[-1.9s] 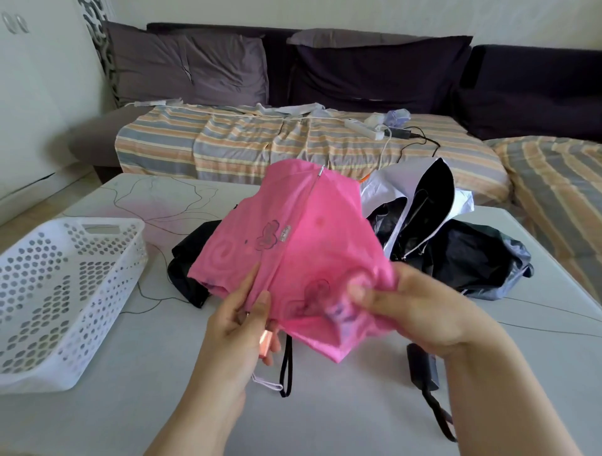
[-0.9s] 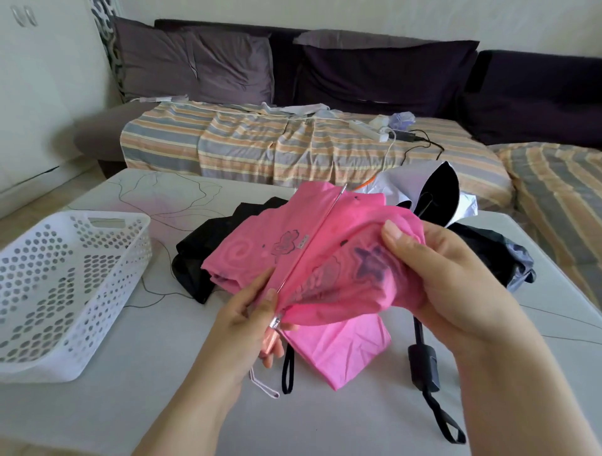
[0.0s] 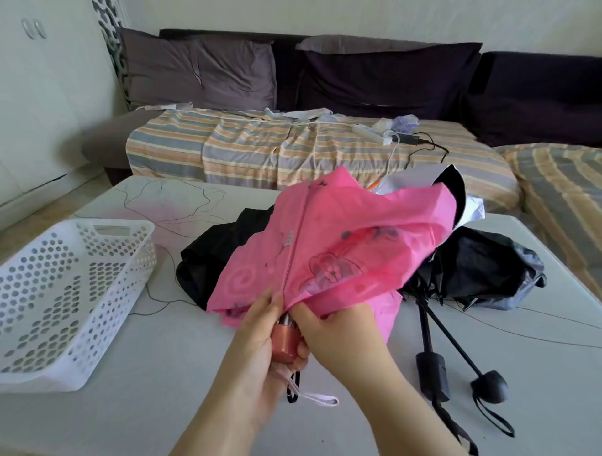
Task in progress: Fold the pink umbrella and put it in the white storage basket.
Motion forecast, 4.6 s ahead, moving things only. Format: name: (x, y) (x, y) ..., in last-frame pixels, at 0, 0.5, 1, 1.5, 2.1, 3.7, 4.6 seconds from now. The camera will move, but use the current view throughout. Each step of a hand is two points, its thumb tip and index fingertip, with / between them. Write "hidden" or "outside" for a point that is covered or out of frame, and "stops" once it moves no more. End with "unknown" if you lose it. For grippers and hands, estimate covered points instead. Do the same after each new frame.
pink folding umbrella: (315, 252) (318, 252) (305, 248) (285, 243) (307, 254) (288, 232) (301, 242)
left hand: (286, 295)/(297, 302) (295, 298)/(306, 288) (281, 295)/(270, 263) (265, 285)/(245, 259) (283, 310)/(271, 263) (272, 290)/(250, 254) (305, 312)/(300, 301)
right hand: (297, 300)/(301, 330) (297, 309)/(294, 329) (363, 274)/(375, 253) (362, 277)/(377, 240) (408, 233)/(405, 214) (364, 259)/(340, 254) (294, 291)/(251, 276)

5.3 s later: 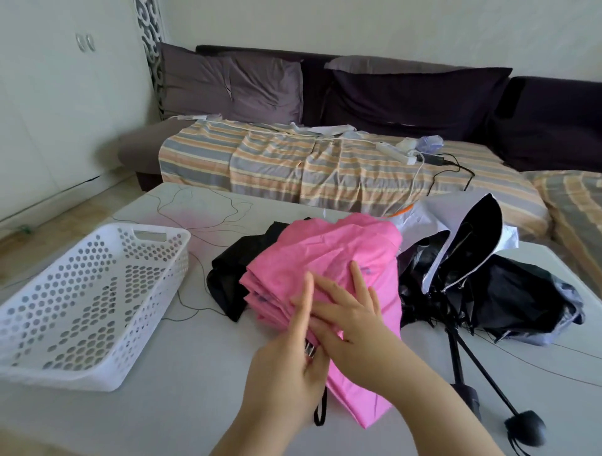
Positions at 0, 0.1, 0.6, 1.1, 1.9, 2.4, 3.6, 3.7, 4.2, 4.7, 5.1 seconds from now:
pink folding umbrella: (329, 277) (330, 280) (331, 291) (322, 293) (325, 267) (337, 269) (359, 265) (357, 266) (352, 265) (383, 275) (384, 271)
left hand: (328, 335)/(311, 279) (338, 349)/(332, 304) (323, 351)/(317, 306) (319, 340)/(308, 303) (303, 307)/(305, 288) (301, 302)/(306, 307) (335, 328)/(348, 344) (363, 322)/(348, 346) (358, 346)/(363, 360) (354, 330)/(359, 341) (386, 359)/(376, 310)
right hand: (307, 315)/(283, 305) (328, 297)/(307, 291) (302, 217)/(313, 228) (304, 210)/(298, 200) (338, 322)/(333, 296) (395, 304)/(384, 311) (339, 324)/(297, 292) (355, 313)/(313, 286) (358, 292)/(370, 322) (367, 297)/(382, 317) (362, 292)/(376, 308)

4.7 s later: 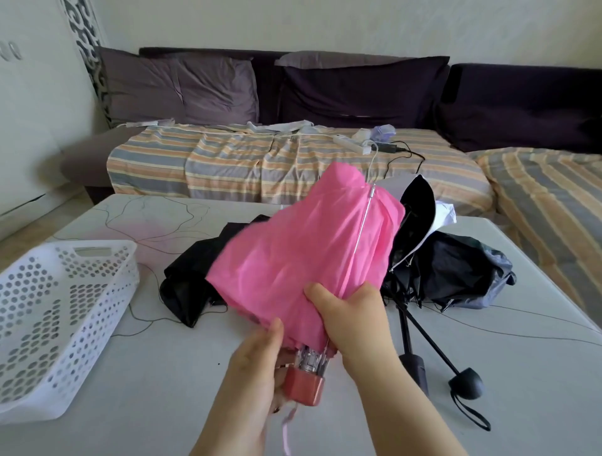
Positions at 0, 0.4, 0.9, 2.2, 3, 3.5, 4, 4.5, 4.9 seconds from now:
pink folding umbrella: (318, 261) (318, 257) (316, 246) (318, 257) (291, 247) (294, 255) (309, 246) (326, 247) (323, 254)
left hand: (290, 317)/(302, 327) (316, 340)/(310, 295) (291, 318)/(293, 283) (301, 322)/(290, 283) (297, 316)/(284, 281) (285, 321)/(289, 291) (299, 328)/(304, 288) (286, 326)/(294, 312) (274, 334)/(286, 337)
right hand: (305, 284)/(322, 301) (301, 280)/(319, 294) (306, 277)/(318, 294) (306, 292)/(326, 314) (289, 333)/(288, 308) (292, 333)/(303, 323) (304, 264)/(303, 286) (303, 283)/(308, 293) (295, 296)/(297, 307)

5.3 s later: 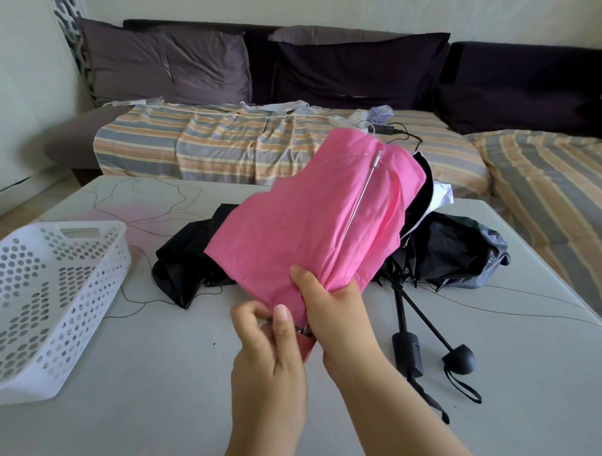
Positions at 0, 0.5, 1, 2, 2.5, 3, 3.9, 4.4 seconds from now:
pink folding umbrella: (325, 228) (291, 237) (270, 237) (265, 244) (279, 248) (341, 258) (276, 239) (267, 236)
left hand: (289, 313)/(287, 309) (277, 288)/(268, 255) (246, 284)/(216, 252) (246, 281)/(216, 254) (266, 286)/(239, 256) (278, 304)/(280, 353) (220, 286)/(246, 301) (221, 270)/(248, 292)
right hand: (288, 264)/(297, 282) (355, 241)/(358, 246) (378, 226)/(374, 266) (334, 271)/(326, 234) (306, 253)/(300, 267) (247, 222)/(216, 209) (318, 265)/(356, 258) (341, 264)/(352, 267)

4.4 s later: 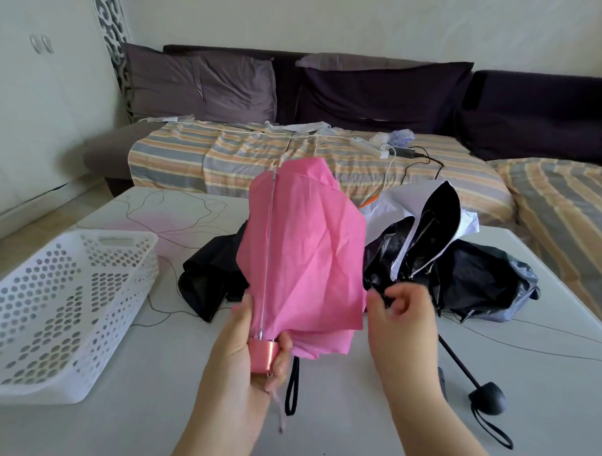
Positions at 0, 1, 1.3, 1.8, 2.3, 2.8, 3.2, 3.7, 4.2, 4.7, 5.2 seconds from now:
pink folding umbrella: (299, 259) (356, 289) (348, 291) (355, 300) (329, 282) (332, 289) (330, 284) (325, 287) (325, 287) (318, 283) (322, 291)
left hand: (255, 289)/(277, 313) (346, 323)/(341, 379) (326, 331)/(344, 379) (334, 349)/(341, 380) (304, 328)/(319, 365) (292, 329)/(294, 358) (292, 324)/(294, 347) (282, 325)/(276, 354) (279, 319)/(281, 344) (277, 323)/(264, 363) (283, 331)/(266, 362)
right hand: (369, 289)/(380, 293) (367, 277)/(370, 276) (386, 260)/(391, 255) (397, 267)/(401, 263) (426, 240)/(466, 216) (429, 255)/(414, 251) (428, 249)/(431, 261) (415, 272)/(409, 235) (415, 261)/(402, 257) (411, 266)/(398, 253) (419, 292)/(396, 257)

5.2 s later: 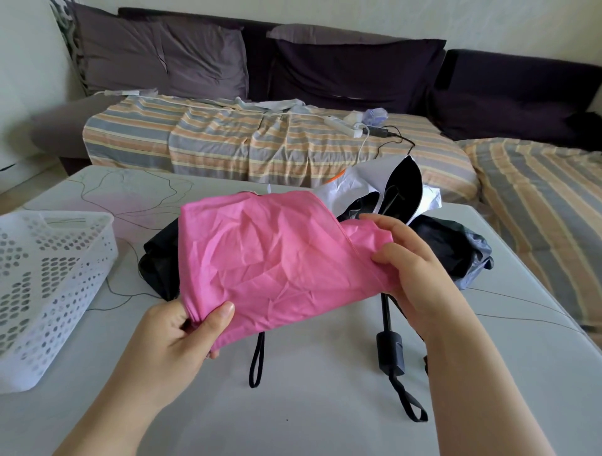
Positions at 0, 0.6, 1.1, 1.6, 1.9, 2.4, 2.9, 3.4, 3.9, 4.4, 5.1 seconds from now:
pink folding umbrella: (277, 263) (274, 258) (277, 259) (280, 266) (277, 258) (247, 250) (325, 279) (316, 267) (330, 278) (296, 261) (333, 272)
left hand: (235, 304)/(220, 336) (234, 294)/(220, 327) (230, 297)/(216, 331) (231, 308)/(225, 331) (244, 296)/(224, 331) (219, 285)/(214, 315) (304, 319)/(295, 336) (281, 307)/(286, 345) (319, 319)/(325, 367) (278, 301)/(287, 346) (304, 308)/(321, 357)
right hand: (373, 261)/(353, 229) (357, 238)/(350, 223) (357, 231)/(359, 239) (366, 238)/(353, 240) (365, 233)/(366, 234) (320, 249)/(315, 275) (361, 233)/(361, 230) (353, 230)/(352, 229) (363, 232)/(354, 217) (337, 243)/(329, 255) (341, 239)/(342, 234)

